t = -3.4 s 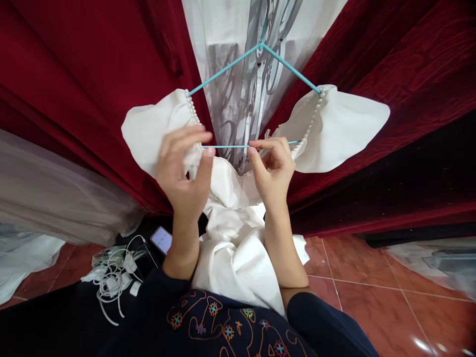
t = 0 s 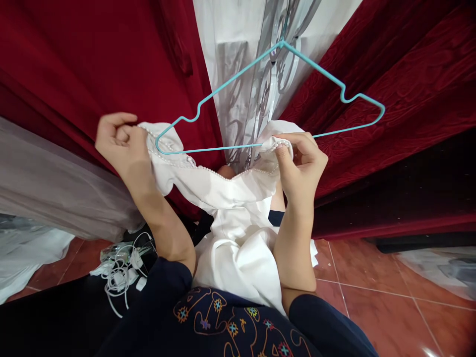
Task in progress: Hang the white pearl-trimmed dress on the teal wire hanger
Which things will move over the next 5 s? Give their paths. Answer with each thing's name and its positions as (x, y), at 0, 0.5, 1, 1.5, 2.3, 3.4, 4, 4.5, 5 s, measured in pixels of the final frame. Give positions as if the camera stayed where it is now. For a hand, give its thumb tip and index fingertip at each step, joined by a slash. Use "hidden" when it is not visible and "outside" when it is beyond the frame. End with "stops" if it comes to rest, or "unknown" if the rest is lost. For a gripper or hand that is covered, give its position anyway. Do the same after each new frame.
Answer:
teal wire hanger: (269, 101) (276, 100) (277, 98) (266, 98) (266, 98) (267, 99) (262, 100) (260, 98) (254, 98)
white pearl-trimmed dress: (239, 213) (239, 213) (252, 212) (250, 211) (249, 210) (243, 211) (242, 211) (245, 207) (248, 207)
left hand: (143, 128)/(140, 123) (215, 118)/(212, 78) (232, 143)/(244, 142) (221, 136)/(228, 146) (219, 135)/(225, 144) (228, 145)/(237, 138) (157, 133)/(147, 133) (222, 143)/(226, 141) (214, 145)/(218, 140)
right hand: (278, 145)/(273, 142) (275, 147)/(269, 142) (285, 152)/(281, 145) (396, 111)/(392, 114) (422, 105)/(437, 101) (265, 146)/(262, 143) (262, 144)/(260, 141) (272, 145)/(268, 140) (351, 80)/(343, 72)

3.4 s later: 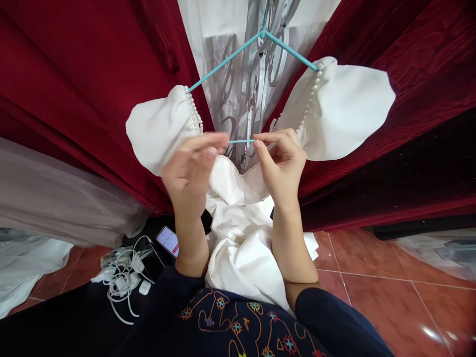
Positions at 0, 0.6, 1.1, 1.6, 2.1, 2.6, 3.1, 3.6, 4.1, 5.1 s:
teal wire hanger: (257, 94) (252, 95) (249, 93) (243, 94) (249, 93) (269, 95) (268, 93) (265, 93) (248, 92) (251, 92)
white pearl-trimmed dress: (239, 210) (239, 210) (241, 207) (244, 206) (244, 215) (240, 214) (237, 214) (246, 215) (247, 210) (246, 219)
left hand: (218, 145)/(226, 136) (146, 135)/(135, 136) (213, 142)/(217, 140) (205, 145)/(209, 139) (211, 140)/(213, 139) (187, 152)/(185, 150) (176, 94)/(170, 80) (237, 143)/(243, 141) (215, 129)/(221, 140) (222, 135)/(229, 142)
right hand: (258, 143)/(255, 139) (254, 140)/(253, 138) (264, 141)/(260, 136) (341, 70)/(333, 62) (304, 151)/(296, 149) (273, 141)/(270, 140) (268, 145)/(265, 146) (266, 142)/(262, 143) (338, 120)/(332, 106) (259, 151)/(260, 138)

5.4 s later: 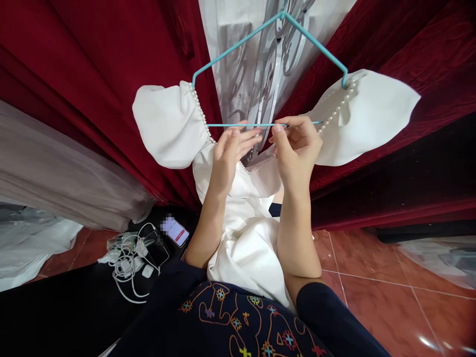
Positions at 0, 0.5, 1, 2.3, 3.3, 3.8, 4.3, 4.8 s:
teal wire hanger: (274, 77) (282, 80) (275, 78) (263, 79) (282, 78) (284, 79) (282, 76) (267, 75)
left hand: (239, 127)/(249, 128) (215, 110)/(197, 82) (177, 134)/(176, 133) (218, 123)/(215, 121) (170, 138)/(170, 134) (206, 88)/(208, 63) (233, 122)/(248, 129) (222, 115)/(228, 132)
right hand: (276, 128)/(275, 126) (282, 126)/(282, 130) (279, 125)/(278, 128) (382, 86)/(374, 84) (276, 132)/(272, 129) (278, 133)/(272, 132) (285, 132)/(282, 125) (406, 82)/(413, 82)

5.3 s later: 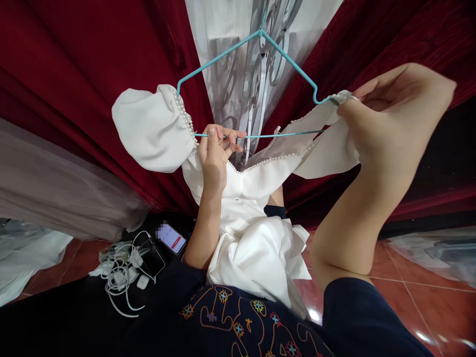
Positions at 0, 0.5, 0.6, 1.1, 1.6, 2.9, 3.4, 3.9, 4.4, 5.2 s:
teal wire hanger: (251, 89) (252, 89) (251, 90) (263, 90) (267, 91) (252, 87) (265, 86) (275, 87) (273, 88) (257, 88)
left hand: (212, 121)/(222, 140) (214, 124)/(224, 138) (213, 124)/(226, 137) (212, 120)/(201, 101) (138, 120)/(133, 108) (209, 135)/(210, 132) (215, 136)/(214, 133) (161, 138)/(155, 141) (202, 90)/(185, 78) (221, 124)/(230, 139)
right hand: (341, 100)/(351, 99) (277, 123)/(280, 120) (250, 139)/(251, 130) (258, 136)/(254, 140) (259, 135)/(258, 137) (352, 119)/(345, 123) (275, 140)/(275, 124) (284, 135)/(279, 132) (280, 139)/(276, 135) (341, 143)/(353, 134)

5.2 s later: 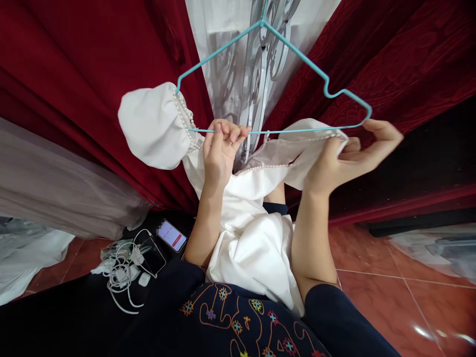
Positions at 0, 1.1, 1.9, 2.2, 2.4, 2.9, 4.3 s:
teal wire hanger: (257, 83) (262, 86) (265, 90) (260, 89) (263, 84) (256, 83) (272, 83)
white pearl-trimmed dress: (244, 206) (238, 209) (237, 207) (238, 214) stops
left hand: (220, 121)/(229, 137) (251, 157)/(262, 161) (148, 103)/(133, 107) (216, 155)/(214, 152) (220, 132)/(222, 125) (219, 135)/(224, 133) (187, 143)/(184, 145)
right hand: (342, 140)/(355, 130) (258, 136)/(255, 134) (259, 134)/(258, 135) (257, 135)/(255, 136) (257, 135)/(255, 134) (299, 111)/(301, 99) (273, 136)/(275, 134)

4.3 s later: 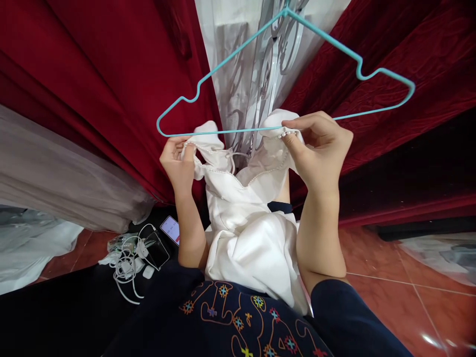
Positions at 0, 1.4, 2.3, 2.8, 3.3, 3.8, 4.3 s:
teal wire hanger: (284, 75) (272, 78) (260, 77) (264, 75) (271, 78) (276, 77) (270, 75)
white pearl-trimmed dress: (241, 208) (263, 201) (248, 201) (250, 200) (246, 202) (242, 200) (238, 204)
left hand: (193, 139)/(189, 140) (238, 113)/(246, 127) (229, 111)/(231, 129) (227, 114)/(233, 128) (254, 138)/(264, 143) (199, 95)/(188, 78) (195, 142)/(192, 141)
right hand: (283, 132)/(285, 130) (280, 128)/(277, 125) (386, 87)/(401, 82) (302, 110)/(317, 96) (267, 131)/(263, 130) (266, 132)/(263, 134) (262, 130)/(260, 133)

